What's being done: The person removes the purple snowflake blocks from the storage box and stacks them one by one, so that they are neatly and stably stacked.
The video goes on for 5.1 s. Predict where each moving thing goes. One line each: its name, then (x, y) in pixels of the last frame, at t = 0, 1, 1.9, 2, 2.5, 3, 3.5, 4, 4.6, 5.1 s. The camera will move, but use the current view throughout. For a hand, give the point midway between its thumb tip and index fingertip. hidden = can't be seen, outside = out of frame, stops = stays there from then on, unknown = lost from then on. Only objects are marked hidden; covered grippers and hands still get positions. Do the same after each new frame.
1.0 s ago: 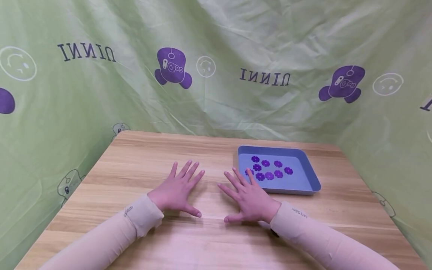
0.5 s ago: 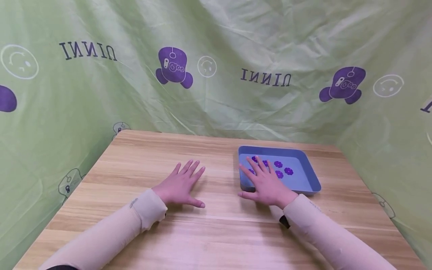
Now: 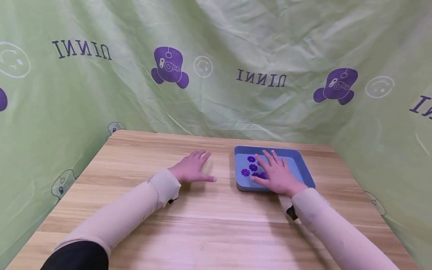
blue plastic tray: (273, 170) (273, 169) (236, 172) (231, 173) (221, 174) (215, 176) stops
purple snowflake block: (284, 170) (284, 170) (249, 173) (245, 173) (237, 175) (231, 177) stops
purple snowflake block: (274, 164) (273, 163) (240, 165) (236, 166) (228, 167) (222, 169) stops
purple snowflake block: (274, 174) (274, 174) (238, 176) (234, 176) (225, 178) (219, 181) stops
left hand: (213, 166) (236, 157) (200, 163) (197, 163) (191, 173) unknown
right hand: (255, 167) (304, 162) (272, 170) (268, 170) (259, 171) (253, 172) (252, 174) (251, 174) (242, 168) (231, 173)

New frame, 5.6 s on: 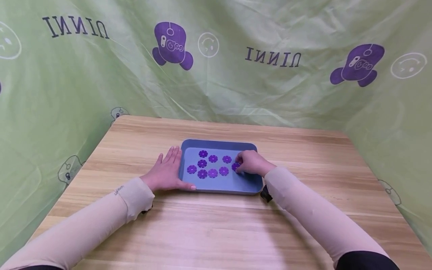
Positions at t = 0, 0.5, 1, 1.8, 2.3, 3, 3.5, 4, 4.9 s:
purple snowflake block: (236, 167) (236, 166) (241, 155) (272, 159) (275, 166) (277, 168) stops
right hand: (236, 168) (238, 166) (245, 154) (276, 159) (280, 166) (281, 167) (281, 168) (277, 159) (229, 157)

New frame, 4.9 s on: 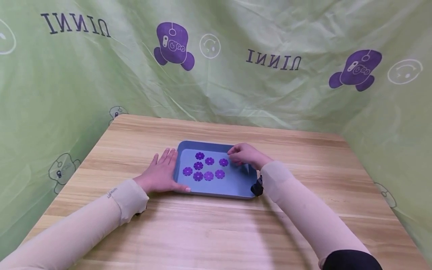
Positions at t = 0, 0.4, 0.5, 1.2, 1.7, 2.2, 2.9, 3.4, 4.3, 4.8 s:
purple snowflake block: (223, 163) (223, 163) (223, 163) (223, 162) (224, 160) (228, 157) (253, 152) (266, 156) (279, 167) (278, 169)
right hand: (229, 158) (225, 160) (224, 160) (224, 164) (226, 164) (231, 157) (257, 153) (269, 157) (283, 166) (282, 168)

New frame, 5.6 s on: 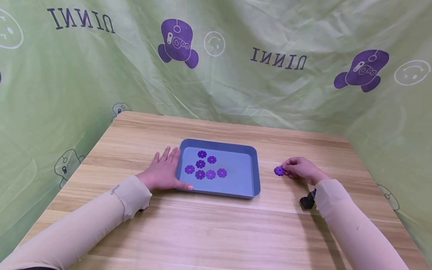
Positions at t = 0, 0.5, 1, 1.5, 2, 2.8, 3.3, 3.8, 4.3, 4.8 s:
purple snowflake block: (222, 173) (222, 173) (222, 173) (222, 173) (222, 173) (221, 173) (223, 172) (238, 163) (250, 158) (263, 156)
right hand: (283, 168) (283, 168) (283, 168) (264, 156) (235, 160) (222, 175) (225, 171) (241, 163) (254, 157) (266, 156)

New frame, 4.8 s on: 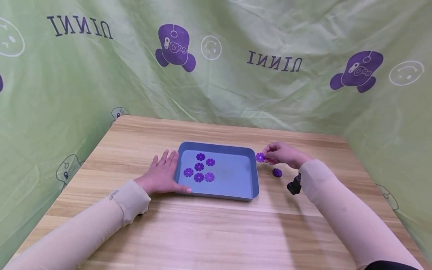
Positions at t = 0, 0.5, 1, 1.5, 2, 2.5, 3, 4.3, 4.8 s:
purple snowflake block: (261, 157) (273, 161) (279, 166) (280, 169) (278, 171) stops
right hand: (264, 157) (277, 162) (283, 166) (284, 169) (283, 170) (282, 170) (281, 170) (281, 169) (275, 173)

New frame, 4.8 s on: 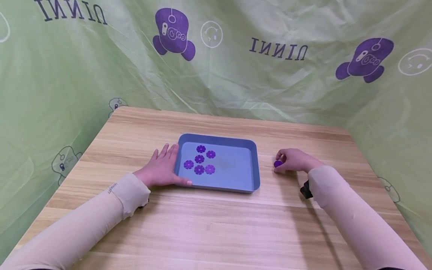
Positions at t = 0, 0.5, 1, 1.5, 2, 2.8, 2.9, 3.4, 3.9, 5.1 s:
right hand: (277, 166) (277, 167) (277, 167) (277, 167) (277, 163) (270, 147) (266, 146) (237, 144) (217, 148) (212, 156)

